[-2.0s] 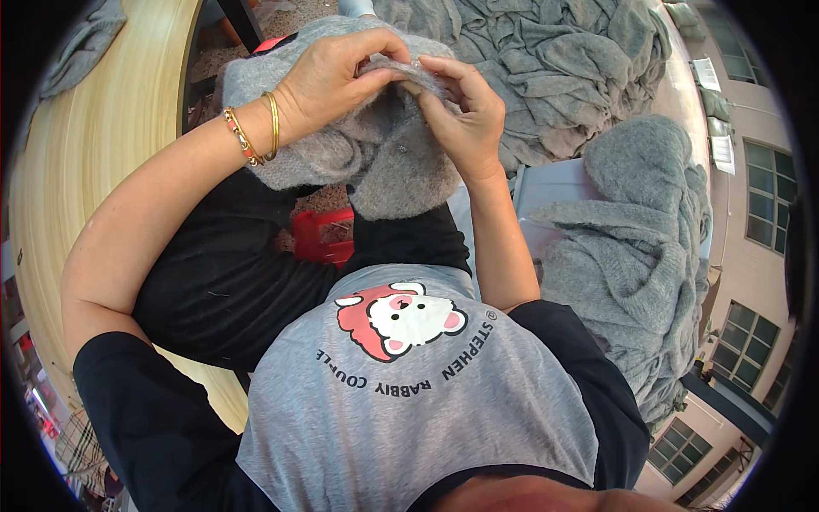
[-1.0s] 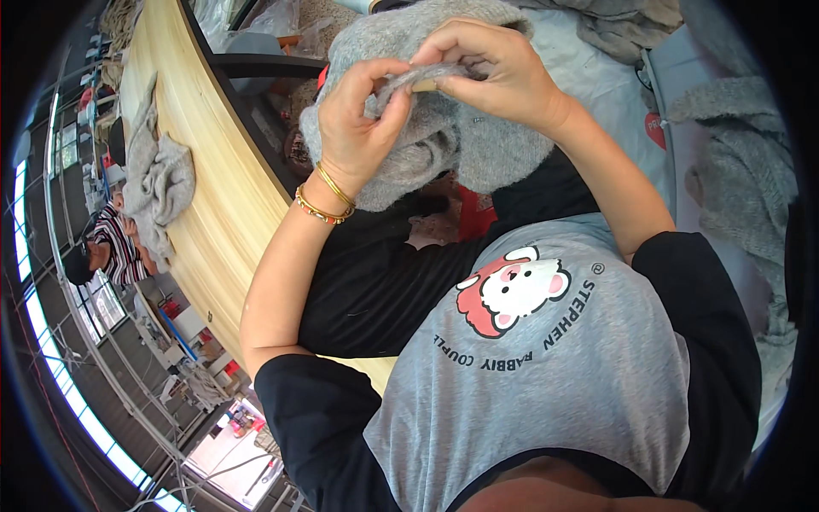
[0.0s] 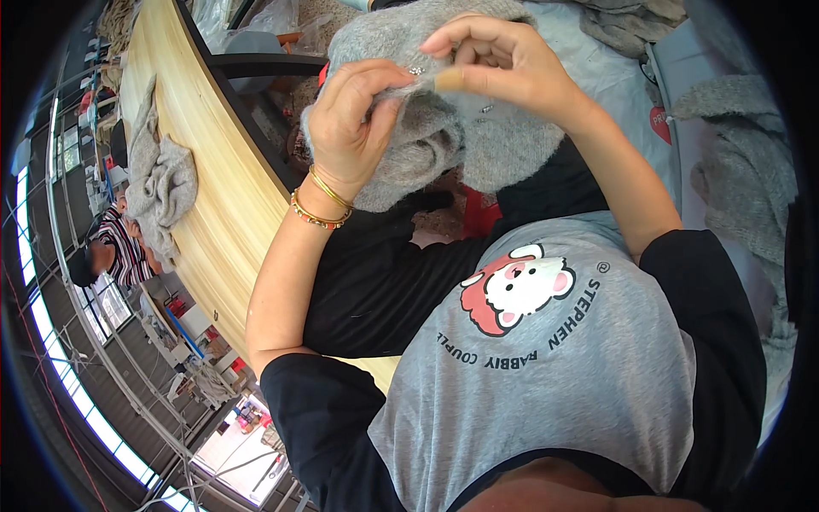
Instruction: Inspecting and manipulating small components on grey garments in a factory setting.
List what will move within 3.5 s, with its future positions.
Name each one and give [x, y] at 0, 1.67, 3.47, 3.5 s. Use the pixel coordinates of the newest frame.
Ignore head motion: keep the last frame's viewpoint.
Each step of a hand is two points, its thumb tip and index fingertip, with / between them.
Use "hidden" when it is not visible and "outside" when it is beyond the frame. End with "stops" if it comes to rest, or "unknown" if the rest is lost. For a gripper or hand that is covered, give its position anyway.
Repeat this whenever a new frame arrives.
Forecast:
grey fuzzy knit cardigan: [429, 128] [419, 116] [365, 156] [368, 155]
left hand: [394, 95]/[406, 80] [409, 88]/[402, 77] [283, 99]/[286, 90] [287, 96]/[291, 88]
right hand: [450, 74]/[428, 53] [440, 96]/[420, 66] [356, 64]/[327, 47] [357, 62]/[329, 46]

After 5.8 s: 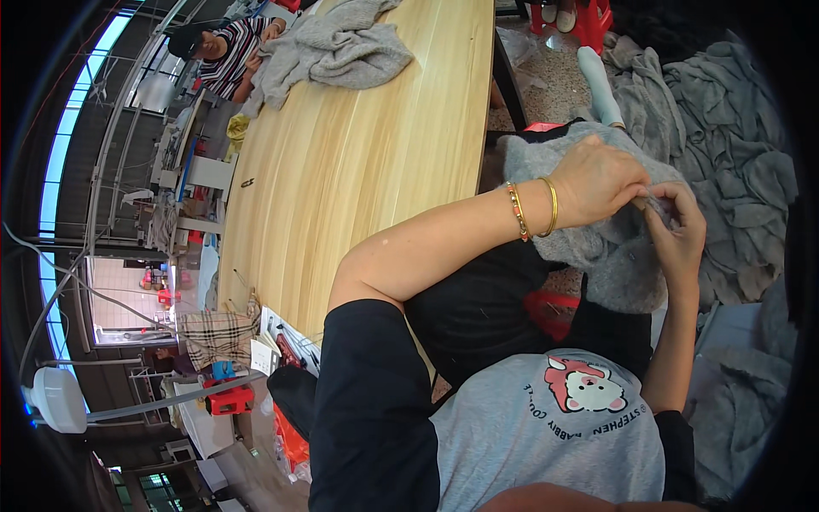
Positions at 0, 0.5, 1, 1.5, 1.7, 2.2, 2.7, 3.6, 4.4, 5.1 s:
left hand: [639, 194]/[637, 190] [633, 179]/[637, 169] [633, 185]/[638, 181] [616, 191]/[628, 188] [621, 193]/[628, 185] [635, 192]/[643, 177] [628, 190]/[635, 182] [618, 187]/[635, 180] [617, 190]/[636, 188] [617, 184]/[629, 177]
right hand: [647, 206]/[656, 194] [636, 198]/[641, 174] [646, 201]/[654, 189] [638, 206]/[638, 201] [637, 204]/[640, 198] [642, 192]/[639, 185] [645, 197]/[643, 187] [640, 206]/[646, 186] [650, 196]/[638, 186] [641, 195]/[638, 193]

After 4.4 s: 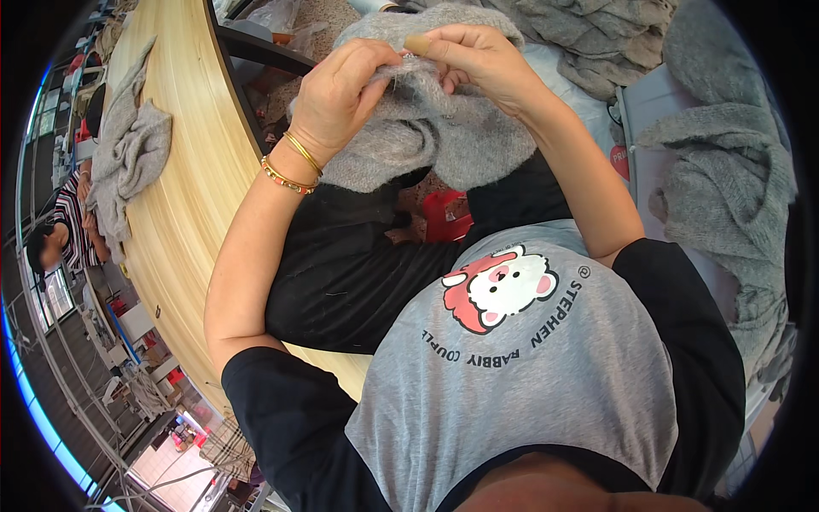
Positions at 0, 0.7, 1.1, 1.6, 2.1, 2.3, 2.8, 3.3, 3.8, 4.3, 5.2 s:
left hand: [382, 75]/[394, 56] [381, 68]/[388, 52] [388, 59]/[397, 69] [397, 62]/[407, 74] [406, 55]/[412, 73] [402, 48]/[409, 67] [408, 51]/[417, 66] [408, 50]/[417, 64] [409, 49]/[418, 65] [435, 71]/[437, 46] [420, 61]/[429, 66]
right hand: [423, 49]/[408, 50] [411, 56]/[410, 57] [417, 71]/[417, 54] [420, 73]/[409, 58] [429, 69]/[414, 47] [430, 71]/[417, 37] [436, 64]/[438, 41] [435, 61]/[439, 44] [435, 61]/[436, 49] [446, 39]/[448, 28] [444, 56]/[436, 40]

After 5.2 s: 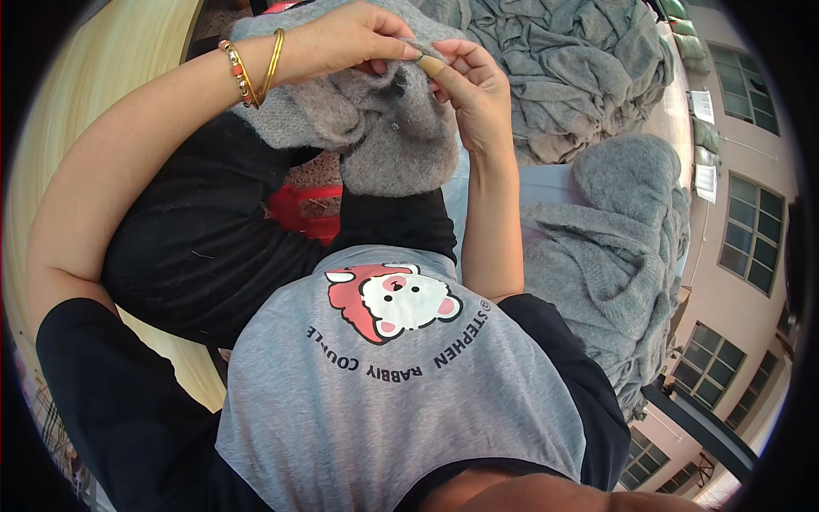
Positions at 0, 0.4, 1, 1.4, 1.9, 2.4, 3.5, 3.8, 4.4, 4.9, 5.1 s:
right hand: [435, 64]/[436, 47] [432, 64]/[439, 42] [453, 53]/[459, 35] [449, 49]/[452, 34] [446, 48]/[448, 34] [450, 50]/[450, 35] [415, 69]/[425, 50] [420, 66]/[427, 52] [410, 70]/[419, 54] [412, 66]/[419, 54] [423, 59]/[431, 48]

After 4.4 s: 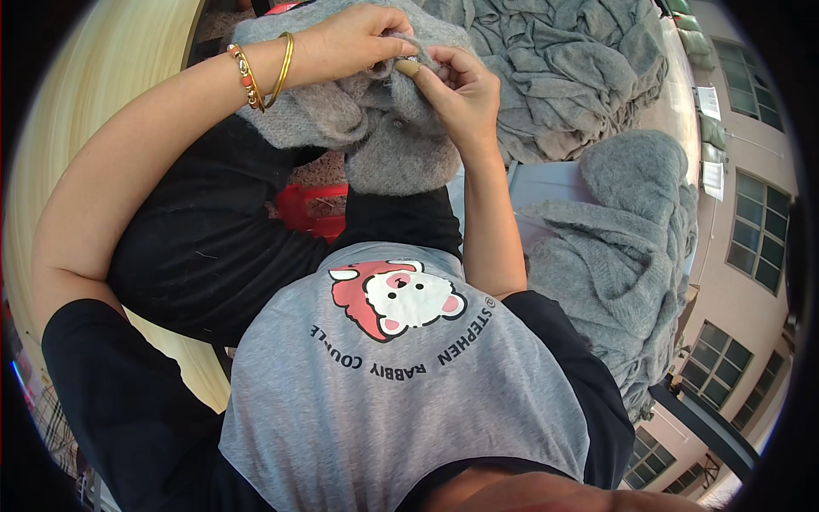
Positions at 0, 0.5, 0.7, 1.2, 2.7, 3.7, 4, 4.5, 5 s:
left hand: [411, 48]/[402, 54] [417, 46]/[407, 50] [417, 41]/[409, 46] [408, 42]/[412, 50] [417, 59]/[407, 68] [413, 56]/[399, 64] [406, 61]/[402, 53] [404, 43]/[393, 53] [397, 53]/[388, 66]
right hand: [412, 69]/[420, 53] [414, 65]/[420, 52] [424, 57]/[432, 46] [427, 58]/[434, 51] [438, 49]/[427, 47] [431, 43]/[424, 43] [422, 48]/[419, 48] [412, 64]/[416, 47] [422, 65]/[423, 44]

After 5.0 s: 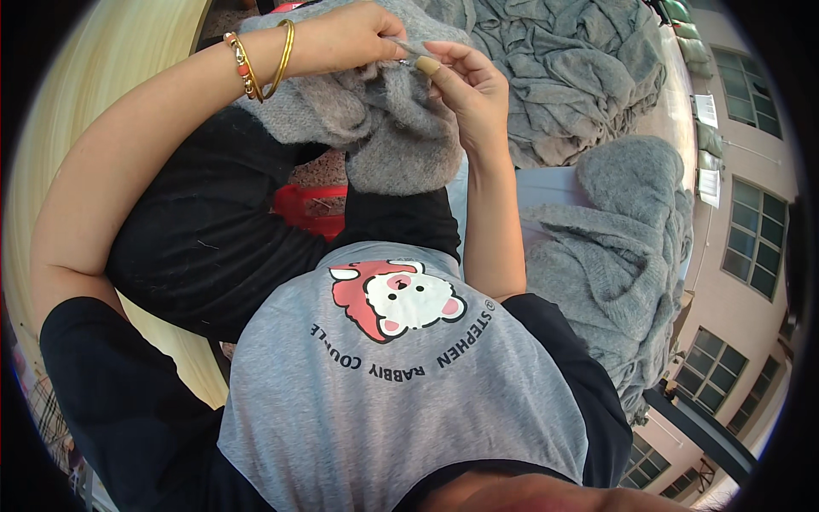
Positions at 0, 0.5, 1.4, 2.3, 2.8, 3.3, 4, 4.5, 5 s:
left hand: [402, 53]/[392, 65] [407, 44]/[390, 56] [405, 47]/[397, 41] [406, 48]/[401, 41] [412, 29]/[407, 22] [409, 42]/[406, 38] [405, 51]/[431, 33] [394, 49]/[420, 38] [391, 25]/[381, 36]
right hand: [426, 65]/[428, 45] [410, 72]/[420, 51] [418, 64]/[428, 53] [412, 52]/[426, 50] [414, 55]/[426, 45] [414, 55]/[422, 43] [443, 62]/[449, 57] [440, 67]/[440, 61] [455, 52]/[466, 44]

